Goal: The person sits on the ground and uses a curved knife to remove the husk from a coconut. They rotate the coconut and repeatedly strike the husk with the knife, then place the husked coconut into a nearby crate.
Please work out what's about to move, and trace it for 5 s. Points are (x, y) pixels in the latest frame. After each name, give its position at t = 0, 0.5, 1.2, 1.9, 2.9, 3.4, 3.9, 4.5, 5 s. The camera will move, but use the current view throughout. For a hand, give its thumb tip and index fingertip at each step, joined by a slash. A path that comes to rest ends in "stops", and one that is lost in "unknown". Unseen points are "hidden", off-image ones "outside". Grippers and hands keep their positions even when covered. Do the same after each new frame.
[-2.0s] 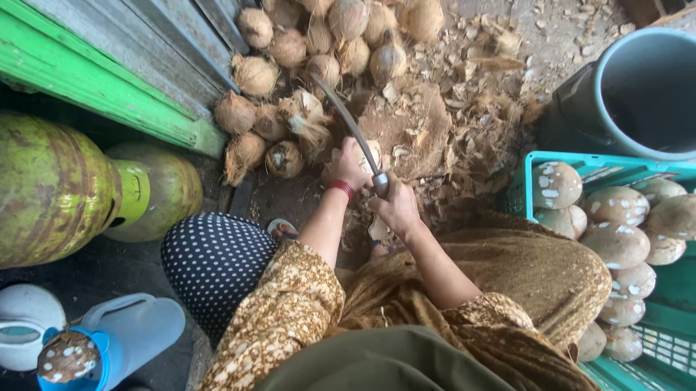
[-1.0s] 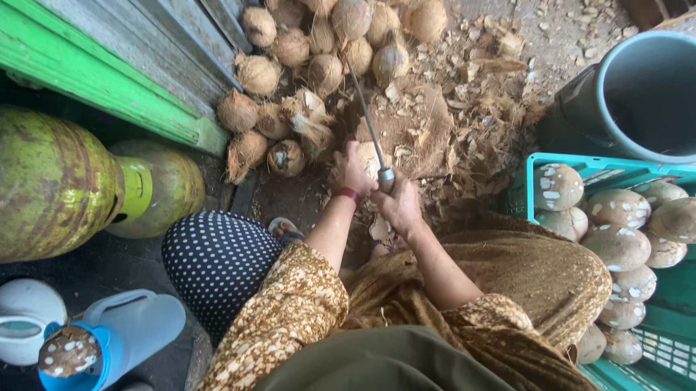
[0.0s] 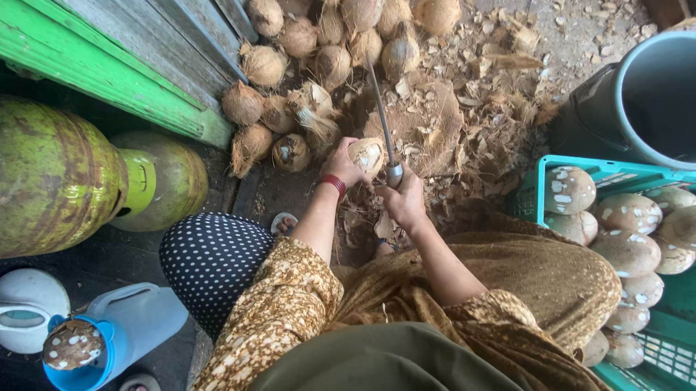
curved knife: (384, 123) (386, 134) (378, 149) (383, 142) (374, 132) (393, 142) (380, 132) (389, 142) (387, 147)
left hand: (371, 183)/(358, 143) (373, 185)/(359, 143) (361, 188)/(347, 153) (369, 178)/(354, 136) (367, 178)/(358, 134) (364, 179)/(353, 135) (371, 178)/(362, 133) (373, 185)/(366, 140) (371, 186)/(360, 143)
right hand: (385, 195)/(387, 188) (384, 192)/(389, 185) (381, 207)/(383, 203) (383, 199)/(387, 193) (377, 194)/(383, 188) (383, 193)/(387, 192) (379, 197)/(385, 191) (381, 200)/(386, 194) (383, 202)/(390, 195)

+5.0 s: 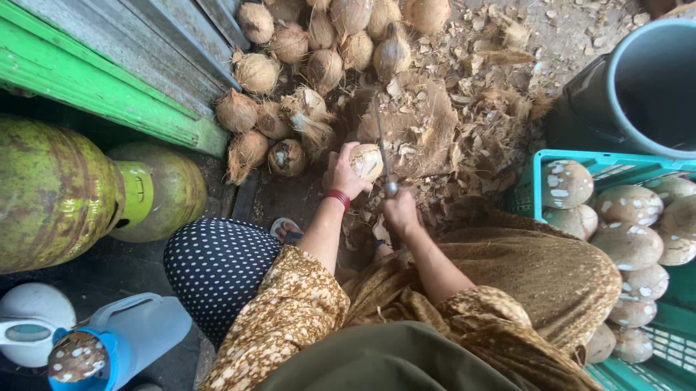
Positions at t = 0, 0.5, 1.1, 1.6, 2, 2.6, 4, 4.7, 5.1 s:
curved knife: (383, 148) (390, 145) (369, 135) (384, 143) (368, 136) (371, 134) (379, 121) (379, 141) (380, 147)
left hand: (369, 187)/(355, 145) (379, 179)/(353, 149) (377, 185)/(353, 141) (371, 183)/(347, 136) (375, 179)/(353, 133) (375, 174)/(353, 132) (364, 179)/(354, 136) (361, 179)/(351, 138) (372, 171)/(329, 135)
right hand: (382, 203)/(388, 196) (389, 209)/(394, 199) (386, 202)/(391, 185) (385, 207)/(390, 197) (394, 200)/(395, 181) (386, 189)/(391, 178) (390, 189)/(395, 179) (385, 200)/(388, 196) (382, 207)/(386, 202)

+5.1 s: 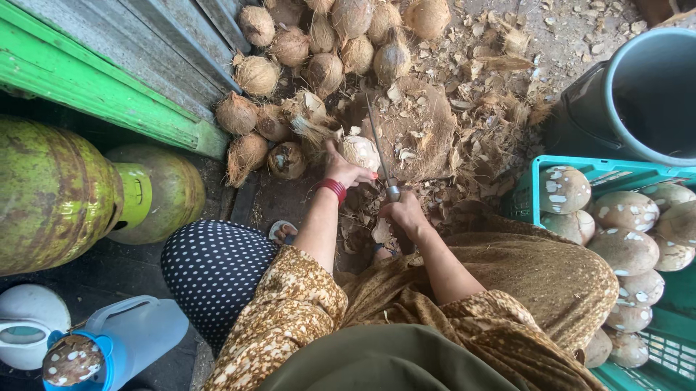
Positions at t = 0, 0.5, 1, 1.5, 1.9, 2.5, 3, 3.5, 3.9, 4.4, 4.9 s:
curved knife: (380, 151) (380, 140) (377, 119) (374, 144) (374, 128) (383, 137) (403, 157) (369, 131) (384, 127) (371, 125) (376, 124)
pale partly shelled coconut: (359, 155) (365, 154) (367, 154) (365, 148) (370, 156) (375, 156) (380, 158) (367, 154) (366, 155) (369, 155) (373, 153)
left hand: (372, 175)/(329, 138) (378, 178)/(342, 135) (375, 174)/(346, 136) (379, 170)/(352, 129) (383, 172)/(360, 138) (387, 174)/(367, 142) (389, 174)/(368, 141) (378, 172)/(356, 135) (377, 177)/(353, 139) (376, 178)/(356, 139) (377, 173)/(358, 142)
right hand: (382, 211)/(385, 206) (384, 203)/(387, 190) (393, 196)/(399, 180) (394, 200)/(397, 181) (392, 203)/(399, 189) (389, 194)/(397, 190) (396, 207)/(398, 196) (386, 198)/(393, 183) (385, 199)/(394, 189) (387, 200)/(393, 184) (388, 202)/(390, 185)

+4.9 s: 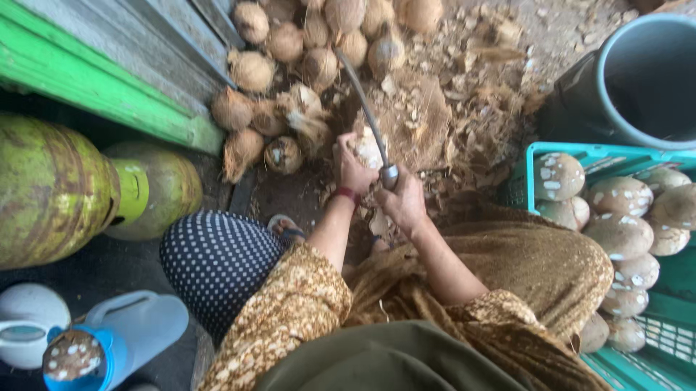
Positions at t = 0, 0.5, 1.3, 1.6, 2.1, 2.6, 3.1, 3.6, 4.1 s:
curved knife: (371, 119) (371, 137) (383, 151) (373, 136) (386, 145) (372, 133) (375, 121) (352, 133) (366, 143)
pale partly shelled coconut: (369, 149) (363, 153) (366, 162) (363, 154) (359, 155) stops
left hand: (374, 169)/(354, 138) (380, 173)/(352, 138) (383, 176)/(355, 149) (377, 169)/(349, 142) (375, 173)/(345, 142) (372, 169)/(346, 135) (369, 166)/(336, 130) (369, 166)/(343, 130) (371, 173)/(345, 143)
right hand: (385, 197)/(387, 180) (381, 198)/(386, 186) (383, 199)/(388, 194) (384, 197)/(390, 188) (389, 198)/(397, 192) (384, 202)/(391, 192) (382, 194)/(389, 185) (376, 196)/(382, 186) (375, 203)/(383, 187)

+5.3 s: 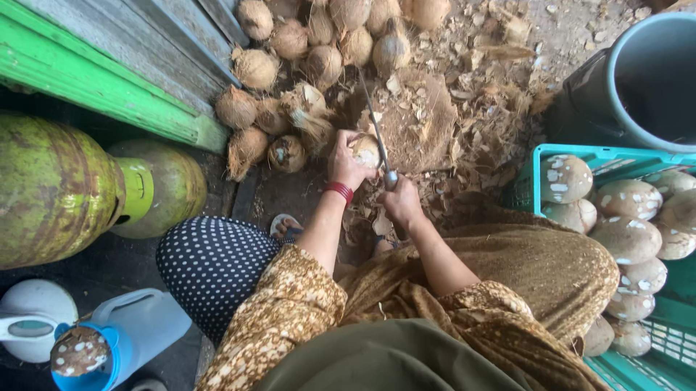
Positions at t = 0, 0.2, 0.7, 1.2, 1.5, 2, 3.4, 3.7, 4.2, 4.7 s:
curved knife: (377, 131) (369, 123) (393, 133) (369, 133) (382, 132) (373, 134) (379, 144) (390, 137) (363, 133) (366, 126)
left hand: (378, 169)/(354, 138) (377, 172)/(358, 140) (372, 165)/(342, 147) (374, 167)/(344, 147) (371, 170)/(340, 150) (368, 171)/(343, 148) (374, 174)/(343, 149) (367, 170)/(345, 130) (382, 169)/(358, 129) (380, 178)/(356, 134)
right hand: (379, 198)/(387, 186) (388, 196)/(392, 179) (388, 200)/(392, 193) (387, 191)/(390, 181) (389, 199)/(391, 186) (385, 200)/(385, 192) (383, 203)/(387, 196) (395, 204)/(394, 196) (389, 195)/(393, 184) (385, 194)/(391, 178)

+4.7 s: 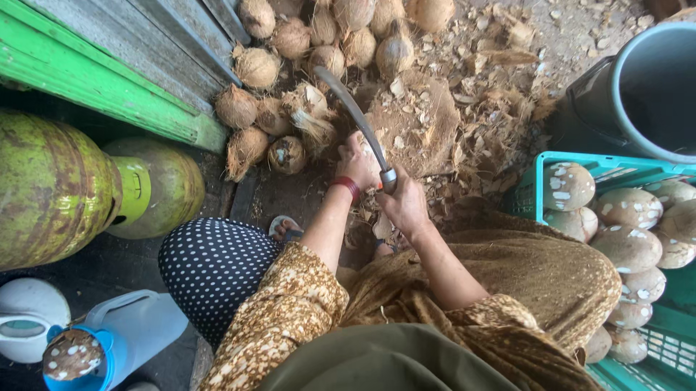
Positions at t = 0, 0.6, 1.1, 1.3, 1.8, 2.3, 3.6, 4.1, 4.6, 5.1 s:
curved knife: (367, 128) (383, 129) (375, 145) (386, 143) (388, 146) (383, 148) (372, 136) (384, 139) (373, 138) (376, 141)
right hand: (385, 197)/(391, 180) (389, 198)/(398, 188) (389, 198)/(393, 190) (389, 203)/(393, 197) (388, 207)/(393, 200) (383, 208)/(385, 200) (391, 198)/(398, 178) (390, 199)/(393, 191) (387, 196)/(395, 180) (384, 203)/(389, 193)

